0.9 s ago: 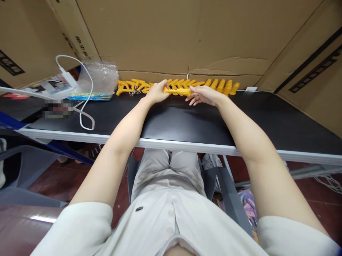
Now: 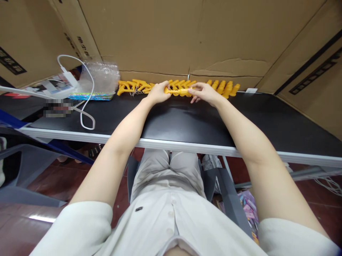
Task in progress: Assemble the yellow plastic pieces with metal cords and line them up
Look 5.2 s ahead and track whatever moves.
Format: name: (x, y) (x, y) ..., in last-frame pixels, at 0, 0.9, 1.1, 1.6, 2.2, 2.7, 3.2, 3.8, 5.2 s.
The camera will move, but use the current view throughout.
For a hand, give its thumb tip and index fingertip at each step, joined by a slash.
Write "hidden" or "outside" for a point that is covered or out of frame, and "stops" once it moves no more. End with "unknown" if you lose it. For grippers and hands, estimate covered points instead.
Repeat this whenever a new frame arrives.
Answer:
yellow T-handle corkscrew: (170, 91) (172, 91) (171, 90) (173, 91) (174, 92) (175, 91) (175, 90) (177, 90) (178, 90)
yellow plastic sleeve: (184, 92) (187, 93) (187, 91) (189, 92) (190, 93) (190, 93) (190, 91) (193, 92) (193, 92)
left hand: (167, 96)/(168, 91) (169, 95)/(171, 91) (168, 95)/(170, 91) (172, 96)/(172, 91) (174, 96)/(174, 90) (174, 96)/(173, 90) (174, 97)/(173, 90) (174, 96)/(176, 86) (174, 94)/(177, 86)
right hand: (182, 90)/(188, 92) (183, 89)/(189, 92) (183, 96)/(185, 90) (185, 97)/(186, 95) (185, 99)/(190, 99) (185, 98)/(186, 95) (185, 97)/(188, 97) (183, 99)/(193, 98) (186, 85)/(192, 90)

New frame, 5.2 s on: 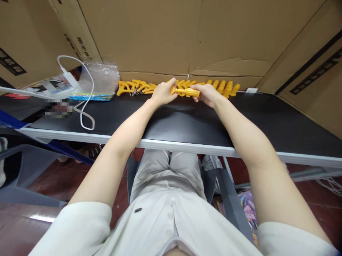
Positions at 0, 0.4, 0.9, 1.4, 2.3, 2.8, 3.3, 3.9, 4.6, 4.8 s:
yellow T-handle corkscrew: (177, 90) (177, 89) (191, 80) (209, 76) (202, 83) stops
yellow plastic sleeve: (192, 92) (193, 92) (209, 83) (220, 83) (208, 90) (208, 90) (208, 90) hidden hidden hidden
yellow T-handle corkscrew: hidden hidden (152, 87) (152, 87) (152, 87) (152, 87) (152, 87) (152, 87) (148, 78) (151, 71)
left hand: (173, 95)/(177, 87) (174, 93)/(177, 85) (176, 99)/(180, 86) (174, 98)/(175, 99) (174, 98)/(175, 100) (174, 98)/(175, 99) (161, 92)/(163, 83) (151, 95)/(151, 90) (149, 82)/(148, 79) (150, 76)/(152, 74)
right hand: (185, 85)/(191, 91) (186, 84)/(192, 89) (207, 73)/(208, 82) (204, 81)/(208, 77) (221, 87)/(221, 77) (225, 97)/(227, 87) unknown

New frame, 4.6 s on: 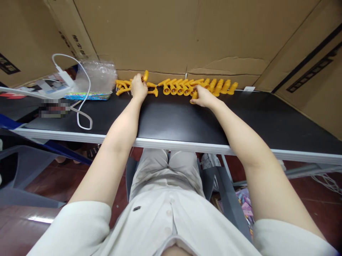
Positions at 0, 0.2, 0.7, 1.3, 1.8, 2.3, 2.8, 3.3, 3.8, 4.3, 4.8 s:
yellow T-handle corkscrew: (145, 77) (148, 69) (163, 72) (161, 73) (171, 77) (171, 86) (170, 88) stops
yellow plastic sleeve: (194, 95) (193, 95) (189, 93) (187, 93) (185, 91) (188, 90) (185, 88) (186, 89) (184, 89) stops
left hand: (146, 80)/(146, 78) (148, 74)/(149, 73) (172, 70)/(167, 69) (170, 70)/(166, 70) (177, 74)/(175, 78) (178, 87)/(173, 75) (169, 93)/(168, 88) stops
right hand: (191, 102)/(190, 89) (190, 101)/(192, 91) (188, 98)/(187, 93) (185, 99)/(185, 96) (182, 96)/(183, 94) (181, 93)/(183, 87) (180, 92)/(185, 87) (187, 74)/(186, 93) (181, 86)/(185, 89) (183, 82)/(185, 93) (182, 85)/(188, 94)

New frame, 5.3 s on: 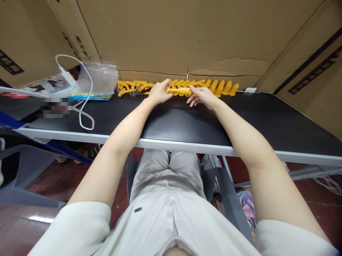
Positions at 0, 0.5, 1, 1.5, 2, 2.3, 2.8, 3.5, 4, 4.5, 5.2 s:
yellow T-handle corkscrew: (171, 90) (171, 91) (171, 90) (172, 90) (171, 90) (188, 72) (199, 76) (198, 82) stops
yellow plastic sleeve: (184, 91) (184, 91) (185, 91) (186, 91) (185, 91) (204, 77) (204, 85) (201, 90) stops
left hand: (170, 95)/(170, 89) (170, 95)/(171, 90) (171, 95)/(172, 89) (170, 95)/(171, 89) (171, 95)/(171, 88) (169, 92)/(170, 76) (168, 95)/(170, 91) (150, 79)/(151, 76) (97, 83)/(75, 76) (98, 85)/(81, 77) (154, 97)/(158, 95)
right hand: (185, 82)/(188, 94) (183, 91)/(188, 92) (184, 83)/(189, 92) (186, 80)/(189, 90) (184, 85)/(189, 91) (199, 68)/(199, 76) (201, 90)/(196, 82) (196, 100)/(197, 79) (195, 99)/(195, 76) (196, 97)/(198, 76) (197, 95)/(200, 75)

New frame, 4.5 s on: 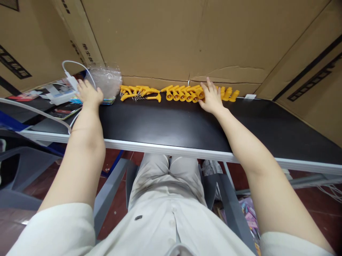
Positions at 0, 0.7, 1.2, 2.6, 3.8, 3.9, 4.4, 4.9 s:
yellow T-handle corkscrew: (156, 97) (157, 97) (152, 82) (157, 84) (170, 92) (171, 94) stops
yellow plastic sleeve: hidden hidden hidden (202, 87) (188, 95) stops
left hand: (101, 90)/(85, 82) (155, 102)/(160, 100) (154, 88)/(149, 75) (160, 87)/(157, 77) (171, 98)/(172, 89) (172, 100)/(172, 94) (165, 103)/(169, 98) (167, 102)/(170, 95)
right hand: (197, 102)/(199, 82) (197, 100)/(201, 81) (218, 88)/(217, 78) (197, 93)/(196, 81) (187, 102)/(185, 92) (187, 101)/(185, 90) (182, 101)/(185, 93) (184, 101)/(190, 96)

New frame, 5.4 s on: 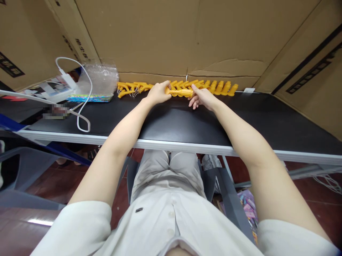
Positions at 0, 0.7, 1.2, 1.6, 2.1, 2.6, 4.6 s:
yellow T-handle corkscrew: (171, 91) (170, 91) (170, 91) (170, 91) (170, 92) (170, 92) (190, 80)
yellow plastic sleeve: (186, 92) (184, 91) (185, 91) (185, 91) (185, 92) (185, 91) (193, 88)
right hand: (188, 78)/(185, 96) (185, 91)/(187, 90) (185, 86)/(188, 93) (186, 82)/(188, 93) (186, 91)/(187, 91) (184, 99)/(185, 87) (200, 82)/(199, 72)

